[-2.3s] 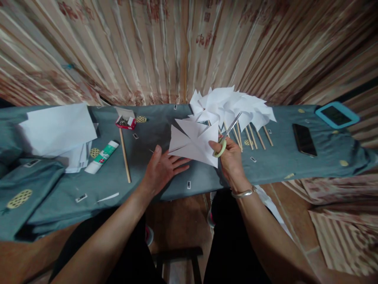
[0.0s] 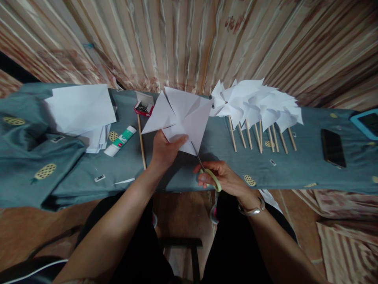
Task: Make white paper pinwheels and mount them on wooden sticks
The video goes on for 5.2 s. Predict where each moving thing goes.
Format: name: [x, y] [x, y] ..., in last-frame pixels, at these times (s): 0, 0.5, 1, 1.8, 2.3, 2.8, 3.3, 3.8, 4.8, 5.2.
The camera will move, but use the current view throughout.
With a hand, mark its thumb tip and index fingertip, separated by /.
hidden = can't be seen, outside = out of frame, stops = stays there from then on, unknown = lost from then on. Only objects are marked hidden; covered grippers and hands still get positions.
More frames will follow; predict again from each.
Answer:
white paper square with diagonal slits: [180, 121] [180, 121] [179, 123] [183, 125] [184, 125] [185, 127] [186, 128] [188, 131] [187, 131] [183, 129]
left hand: [188, 136]/[182, 130] [188, 136]/[181, 131] [186, 135]/[179, 129] [189, 139]/[181, 131] [191, 140]/[185, 134] [191, 141]/[186, 134] [194, 143]/[188, 133] [193, 145]/[189, 137] [194, 145]/[189, 137] [191, 142]/[183, 130]

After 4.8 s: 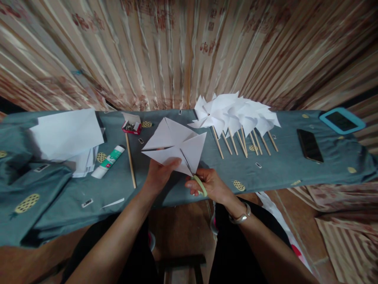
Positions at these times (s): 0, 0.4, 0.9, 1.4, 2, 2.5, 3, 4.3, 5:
white paper square with diagonal slits: [175, 145] [172, 144] [176, 155] [176, 156] [173, 158] stops
green-handled scissors: [194, 176] [194, 177] [214, 162] [217, 162] stops
left hand: [181, 159]/[176, 152] [178, 156]/[169, 146] [182, 169]/[175, 160] [174, 176]/[181, 164] [176, 179]/[176, 163] stops
right hand: [183, 187]/[189, 186] [188, 193]/[191, 186] [218, 169]/[219, 159] [193, 168]/[185, 160] [200, 160]/[195, 152] [182, 156]/[188, 140] [193, 148]/[192, 136] [169, 152]/[164, 149] [178, 141]/[169, 137]

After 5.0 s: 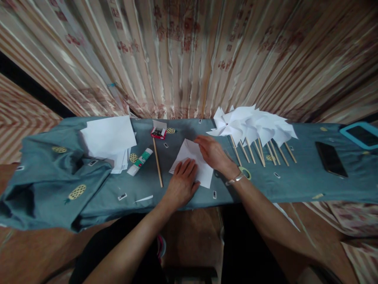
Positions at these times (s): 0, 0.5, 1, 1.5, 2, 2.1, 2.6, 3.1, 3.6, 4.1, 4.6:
right hand: [201, 145]/[192, 142] [194, 155]/[185, 154] [196, 156]/[187, 152] [185, 149]/[187, 133] [183, 137]/[188, 126] [184, 136]/[187, 126] [187, 150]/[189, 132] [191, 143]/[190, 130] [211, 151]/[209, 142] [213, 152]/[209, 144] [215, 154]/[210, 144]

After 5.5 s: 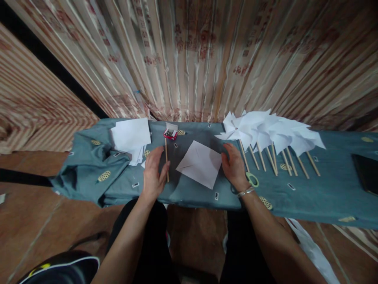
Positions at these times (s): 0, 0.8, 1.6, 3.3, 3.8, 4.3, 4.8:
green and white glue stick: hidden [163, 154] [224, 156] [213, 152] [210, 152] [207, 153] [204, 155]
left hand: [169, 163]/[165, 147] [163, 162]/[162, 155] [155, 163]/[155, 157] [202, 178]/[206, 169] stops
right hand: [223, 154]/[221, 145] [209, 159]/[207, 151] [225, 149]/[222, 153] [206, 153]/[209, 155] [203, 155]/[207, 155] [200, 156]/[204, 156] [198, 157]/[202, 157]

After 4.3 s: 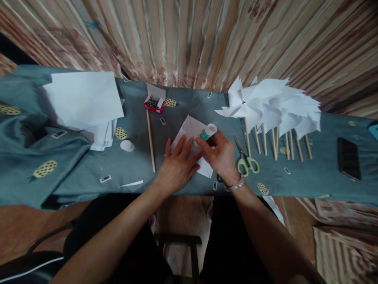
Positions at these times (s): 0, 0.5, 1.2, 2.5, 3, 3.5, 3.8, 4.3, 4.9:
green and white glue stick: [207, 134] [202, 137] [204, 139] [209, 139] [207, 137] [209, 136] [230, 129] [235, 133] [203, 147]
white glue stick cap: [127, 145] [127, 145] [127, 145] [127, 145] [127, 145] [127, 145] [127, 145] [125, 146] [173, 148]
right hand: [197, 139]/[202, 138] [194, 140]/[200, 140] [196, 145]/[200, 142] [201, 145]/[203, 139] [199, 143]/[202, 138] [203, 137]/[203, 137] [234, 123]/[228, 126] [248, 125]/[235, 129] [216, 145]/[207, 142]

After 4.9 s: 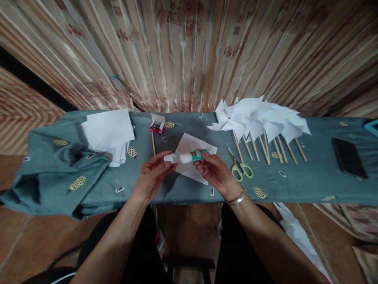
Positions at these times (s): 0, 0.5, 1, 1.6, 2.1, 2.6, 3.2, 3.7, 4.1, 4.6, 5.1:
green and white glue stick: [194, 156] [195, 158] [194, 159] [189, 166] [169, 169] [139, 163] stops
white glue stick cap: [170, 159] [174, 161] [175, 161] [174, 172] [153, 177] [129, 172] stops
left hand: [173, 163]/[170, 153] [178, 166]/[174, 156] [179, 167]/[174, 157] [181, 176]/[179, 166] [161, 177]/[158, 170] [136, 170]/[130, 163] [192, 178]/[193, 174] [192, 174]/[193, 174] [191, 172]/[193, 167] [191, 171]/[194, 170] [192, 170]/[193, 170]
right hand: [202, 154]/[198, 152] [201, 157]/[199, 155] [199, 160]/[198, 156] [189, 167]/[189, 166] [180, 174]/[180, 168] [214, 173]/[206, 169] [211, 179]/[199, 170] [204, 176]/[199, 168] [198, 164]/[196, 165] [196, 162]/[195, 159] [198, 163]/[194, 162]

